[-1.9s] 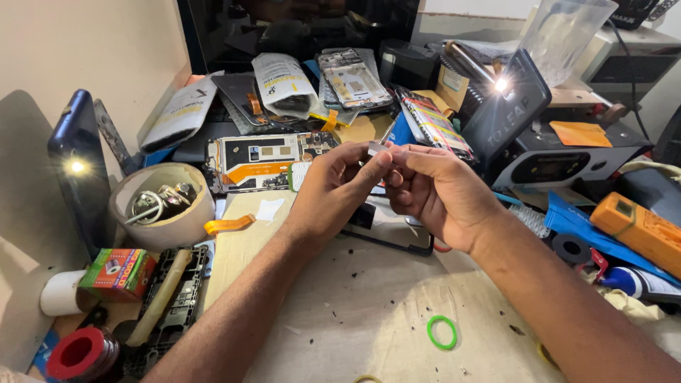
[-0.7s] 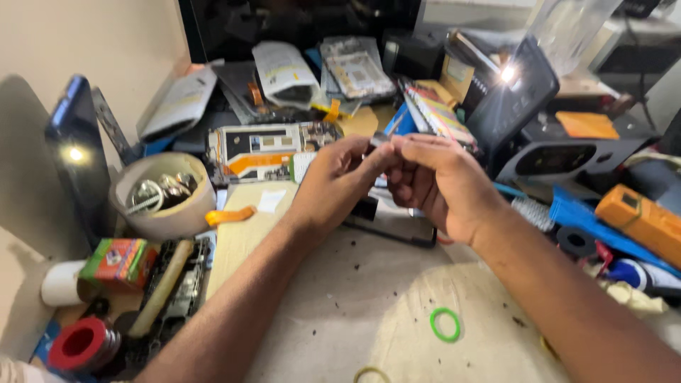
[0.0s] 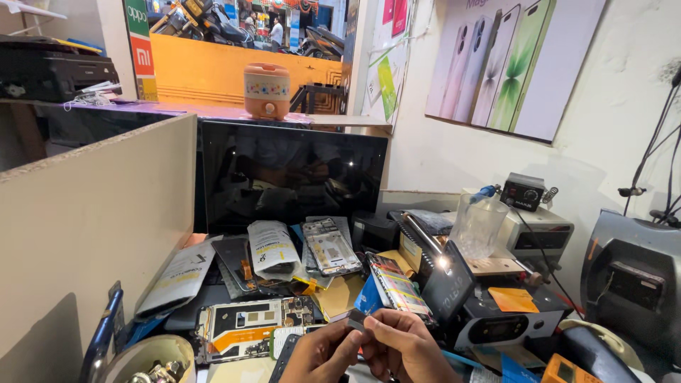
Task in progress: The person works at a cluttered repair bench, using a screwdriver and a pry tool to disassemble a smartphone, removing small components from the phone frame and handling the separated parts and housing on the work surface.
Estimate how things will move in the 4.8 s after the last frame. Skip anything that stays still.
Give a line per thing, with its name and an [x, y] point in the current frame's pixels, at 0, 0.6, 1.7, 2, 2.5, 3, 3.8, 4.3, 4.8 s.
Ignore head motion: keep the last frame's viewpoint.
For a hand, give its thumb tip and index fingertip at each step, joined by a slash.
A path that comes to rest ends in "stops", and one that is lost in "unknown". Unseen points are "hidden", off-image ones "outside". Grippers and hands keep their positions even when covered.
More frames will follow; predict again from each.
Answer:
left hand: [357, 336]/[369, 330] [356, 329]/[366, 334] [360, 339]/[356, 347] [356, 332]/[354, 358] [339, 321]/[339, 341] [351, 339]/[352, 338] [343, 335]/[344, 346] [350, 333]/[342, 346] [347, 329]/[341, 349]

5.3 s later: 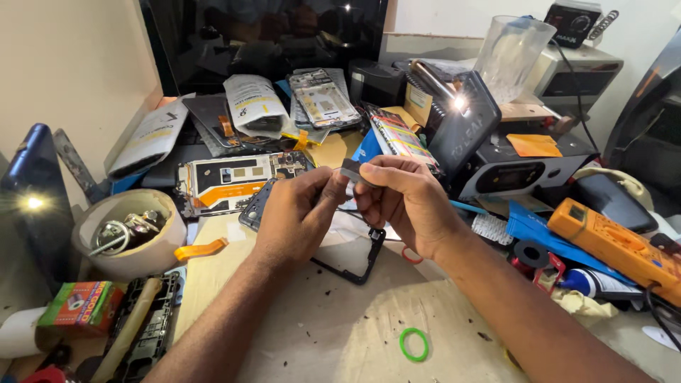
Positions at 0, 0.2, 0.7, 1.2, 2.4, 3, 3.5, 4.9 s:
small dark grey rectangular sheet: [352, 170] [354, 178] [365, 193] [360, 178] [367, 185] [352, 195] [355, 193] hidden
left hand: [345, 176]/[342, 194] [339, 180]/[334, 195] [351, 196]/[346, 187] [344, 184]/[339, 178] [350, 198]/[341, 195] [334, 194]/[339, 187] [334, 204]/[338, 194] [333, 176]/[339, 171]
right hand: [371, 168]/[368, 185] [373, 179]/[374, 193] [377, 187]/[377, 197] [379, 182]/[372, 177] [382, 185]/[370, 180] [369, 198]/[356, 197] [372, 192]/[363, 191] [387, 213]/[391, 228]

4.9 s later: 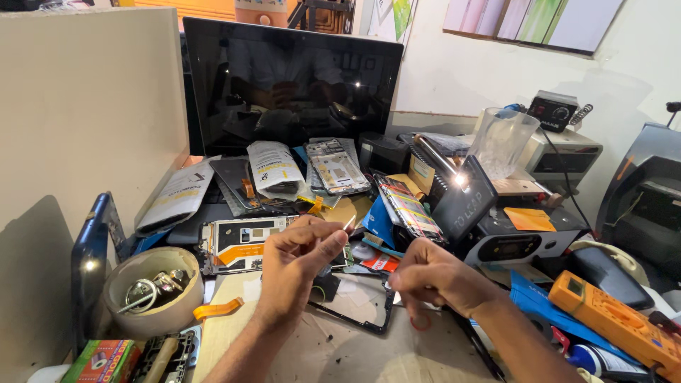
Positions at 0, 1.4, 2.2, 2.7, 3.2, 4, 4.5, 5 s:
black plastic phone midframe: [338, 295] [338, 295] [338, 295] hidden hidden [336, 322] [328, 323] [330, 324]
metal tweezers: hidden [381, 261] [412, 248] [386, 249] [366, 249] [426, 277] [422, 284] [415, 285]
left hand: [342, 238]/[348, 233] [294, 209]/[303, 208] [331, 247]/[326, 244] unknown
right hand: [392, 276]/[396, 290] [364, 289]/[380, 292] [393, 236]/[393, 242] unknown

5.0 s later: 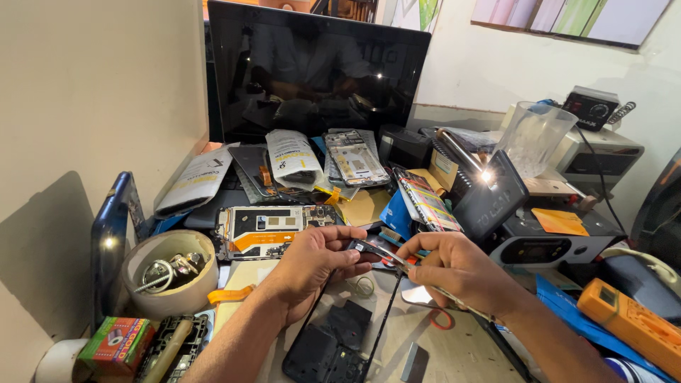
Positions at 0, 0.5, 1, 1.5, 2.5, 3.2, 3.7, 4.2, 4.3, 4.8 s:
black plastic phone midframe: [344, 317] [346, 314] [373, 330] [369, 352] [372, 381] outside outside stops
metal tweezers: [431, 283] [447, 281] [446, 295] [439, 308] outside outside outside outside outside outside
left hand: [356, 253]/[366, 236] [350, 246]/[357, 232] [351, 252]/[337, 250] [296, 325]/[286, 311] outside/[295, 365] outside/[286, 369] outside/[279, 381] outside stops
right hand: [409, 275]/[397, 264] [421, 270]/[409, 262] [421, 293]/[403, 282] [410, 310]/[388, 299] outside outside outside outside outside outside

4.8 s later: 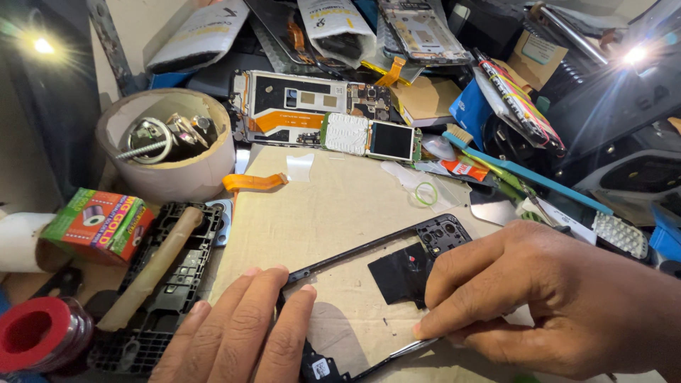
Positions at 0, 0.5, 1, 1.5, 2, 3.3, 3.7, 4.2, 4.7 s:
black plastic phone midframe: [372, 301] [369, 304] [370, 305] [369, 307] [369, 304] [366, 306] [363, 305] stops
metal tweezers: [458, 332] [443, 329] [442, 336] [448, 344] [451, 334] [443, 342] [420, 350] [412, 349] [401, 361]
left hand: [300, 336]/[300, 292] [299, 344]/[299, 295] [299, 343]/[299, 294] [295, 343]/[297, 295] [296, 338]/[294, 293] [295, 367]/[297, 327] [317, 352]/[253, 281] [295, 363]/[304, 324] [278, 350]/[289, 330]
right hand: [461, 345]/[418, 340] [459, 352]/[421, 334] [432, 357]/[423, 346] [439, 359]/[434, 354] [443, 362]/[442, 350] [439, 372]/[445, 354] [442, 376]/[465, 362] outside/[454, 361] outside/[431, 369]

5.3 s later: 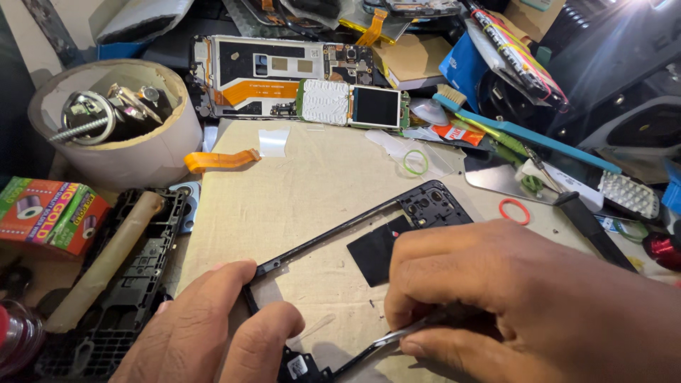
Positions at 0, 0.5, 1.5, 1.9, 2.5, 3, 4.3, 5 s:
black plastic phone midframe: [353, 281] [339, 257] [337, 211] [350, 230] [371, 207] [372, 210] [375, 223] [374, 231]
metal tweezers: [431, 321] [354, 315] [416, 155] [418, 169] [468, 170] [456, 174] [448, 182] [439, 190]
left hand: [282, 322]/[271, 283] [292, 336]/[259, 255] [344, 198]/[377, 176] [360, 198]/[380, 186] [373, 169]/[369, 162] [394, 182]/[364, 171] [393, 192]/[358, 192] [386, 199]/[360, 197]
right hand: [415, 356]/[419, 338] [383, 336]/[386, 314] [394, 157]/[402, 149] [418, 182]/[407, 165] [437, 176]/[428, 159] [427, 182]/[435, 169] [427, 195]/[426, 182] [426, 204]/[424, 191]

